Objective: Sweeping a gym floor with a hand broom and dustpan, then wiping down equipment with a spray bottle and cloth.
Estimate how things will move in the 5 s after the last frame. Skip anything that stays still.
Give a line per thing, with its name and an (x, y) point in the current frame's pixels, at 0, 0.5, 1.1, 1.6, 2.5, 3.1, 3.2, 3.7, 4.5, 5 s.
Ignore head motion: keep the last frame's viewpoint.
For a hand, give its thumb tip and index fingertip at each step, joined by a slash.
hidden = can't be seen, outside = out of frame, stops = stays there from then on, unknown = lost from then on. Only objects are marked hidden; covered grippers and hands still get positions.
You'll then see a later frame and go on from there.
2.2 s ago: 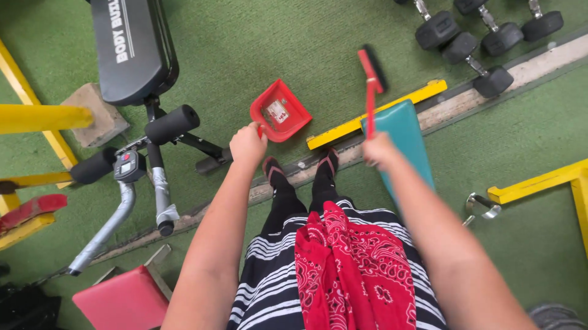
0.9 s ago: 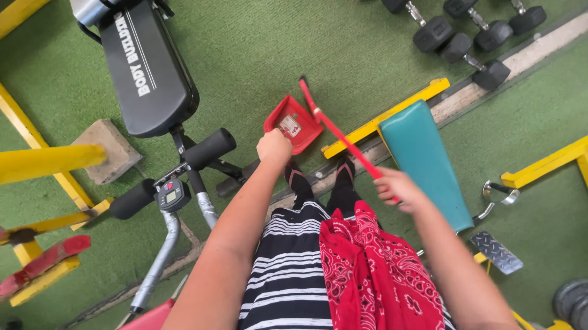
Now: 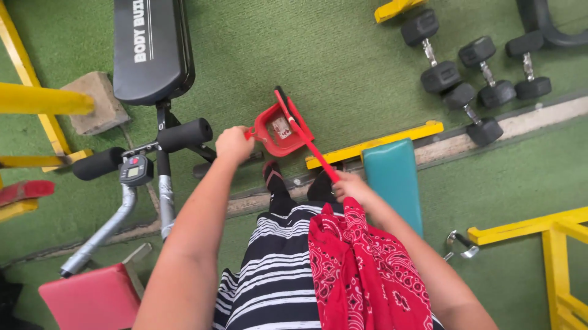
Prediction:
red long-handled dustpan: (278, 129) (287, 97) (265, 53) (232, 31) (222, 17) outside outside outside outside outside
red hand broom with black bristles: (303, 136) (421, 93) (295, 77) (372, 29) (287, 6) outside outside outside outside outside
left hand: (252, 137)/(248, 132) (247, 103)/(241, 95) (252, 54)/(246, 56) (204, 37)/(202, 33) (182, 25)/(179, 20) outside outside outside outside outside
right hand: (334, 187)/(328, 174) (451, 129)/(452, 130) (295, 132)/(295, 125) (379, 81)/(379, 81) (338, 43)/(330, 40) (314, 2)/outside (292, 16)/outside outside outside outside

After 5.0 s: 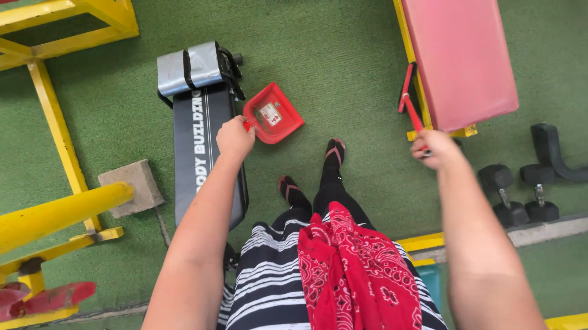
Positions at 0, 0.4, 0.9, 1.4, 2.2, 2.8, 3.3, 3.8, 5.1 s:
red long-handled dustpan: (271, 114) (277, 90) (270, 83) (253, 82) (251, 19) outside outside outside outside
red hand broom with black bristles: (409, 105) (308, 106) (386, 48) (284, 101) (349, 23) outside outside outside outside
left hand: (253, 128)/(245, 120) (264, 104)/(257, 98) (261, 95)/(253, 94) (251, 92)/(249, 94) (227, 31)/(221, 29) outside outside outside outside
right hand: (415, 134)/(419, 136) (316, 156)/(314, 146) (435, 83)/(431, 81) (297, 151)/(297, 143) (369, 65)/(368, 61) (331, 41)/(333, 32) outside (307, 44)/(305, 38) outside

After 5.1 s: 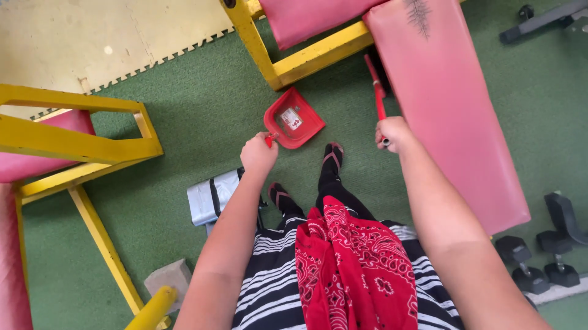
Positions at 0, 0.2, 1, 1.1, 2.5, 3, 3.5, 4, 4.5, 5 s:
red long-handled dustpan: (292, 119) (296, 113) (287, 117) (289, 116) (290, 115) (286, 117) (286, 118) (288, 120) (287, 122) (285, 131)
red hand broom with black bristles: (379, 94) (377, 91) (377, 97) (369, 97) (371, 96) (362, 110) (347, 117) (363, 106) (359, 124) (319, 139)
right hand: (377, 127)/(378, 127) (369, 130)/(370, 135) (383, 134)/(384, 134) (366, 140)/(367, 136) (373, 147)/(371, 143) (403, 167)/(402, 149) (372, 172)/(370, 154) (367, 154)/(367, 149) (395, 185)/(396, 165) (346, 197)/(349, 175)

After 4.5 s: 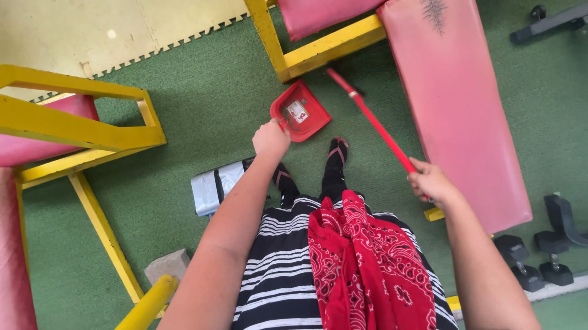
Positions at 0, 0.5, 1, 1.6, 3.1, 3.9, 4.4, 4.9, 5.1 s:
red long-handled dustpan: (299, 112) (296, 121) (295, 121) (286, 123) (249, 139) (305, 179) (320, 189) (305, 190) (295, 177)
red hand broom with black bristles: (371, 116) (329, 131) (377, 112) (375, 131) (283, 154) (417, 198) (353, 214) (419, 196) (351, 184)
left hand: (287, 128)/(277, 126) (282, 132)/(276, 132) (282, 133)/(276, 134) (254, 139)/(247, 132) (243, 151)/(237, 149) (292, 194)/(287, 189) (311, 201)/(306, 196) (285, 198)/(280, 191) (283, 190)/(276, 184)
right hand: (406, 179)/(407, 159) (355, 189)/(357, 168) (379, 163)/(378, 153) (423, 188)/(419, 168) (298, 204)/(297, 187) (424, 239)/(427, 238) (381, 272)/(374, 254) (423, 232)/(428, 232) (356, 228)/(354, 225)

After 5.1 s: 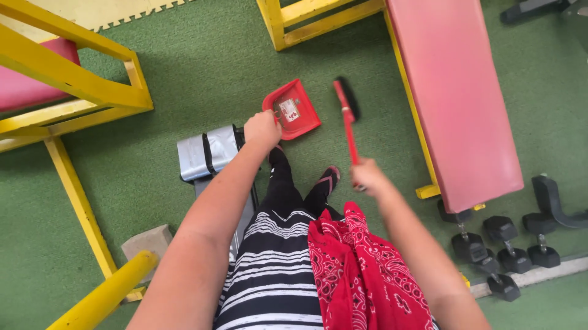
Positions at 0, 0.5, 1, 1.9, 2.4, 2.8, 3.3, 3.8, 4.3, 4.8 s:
red long-handled dustpan: (290, 110) (274, 83) (261, 53) (276, 44) (255, 52) (194, 50) (133, 56) (109, 39) (102, 28) (106, 40)
red hand broom with black bristles: (348, 125) (363, 92) (291, 88) (358, 36) (287, 50) (226, 33) (151, 2) outside outside outside
left hand: (277, 123)/(271, 119) (249, 94)/(244, 87) (248, 69)/(243, 63) (261, 60)/(253, 57) (236, 78)/(228, 75) (176, 86)/(170, 84) (133, 96)/(128, 97) (108, 77)/(108, 84) (116, 56)/(115, 64) (114, 58)/(117, 69)
right hand: (353, 171)/(350, 169) (402, 152)/(399, 139) (306, 144)/(302, 138) (355, 85)/(354, 84) (336, 79)/(327, 76) (287, 43)/(289, 44) (223, 17)/(216, 14) outside outside outside

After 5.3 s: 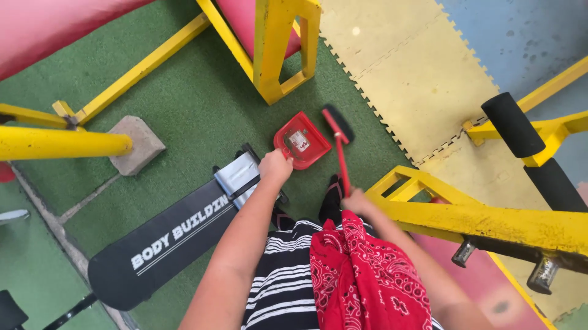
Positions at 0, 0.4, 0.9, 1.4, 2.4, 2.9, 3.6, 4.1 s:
red long-handled dustpan: (300, 141) (309, 144) (360, 119) (405, 85) (435, 13) outside outside outside
red hand broom with black bristles: (340, 148) (347, 151) (418, 129) (473, 146) (440, 48) (555, 32) outside outside
left hand: (291, 159)/(283, 158) (284, 166)/(279, 157) (318, 137)/(312, 127) (368, 83)/(364, 73) (427, 1)/outside outside outside outside
right hand: (346, 200)/(346, 196) (385, 196)/(384, 190) (428, 175)/(432, 180) (461, 189)/(461, 190) (410, 91)/(408, 89) (539, 80)/(533, 80) (482, 35)/(478, 33) outside

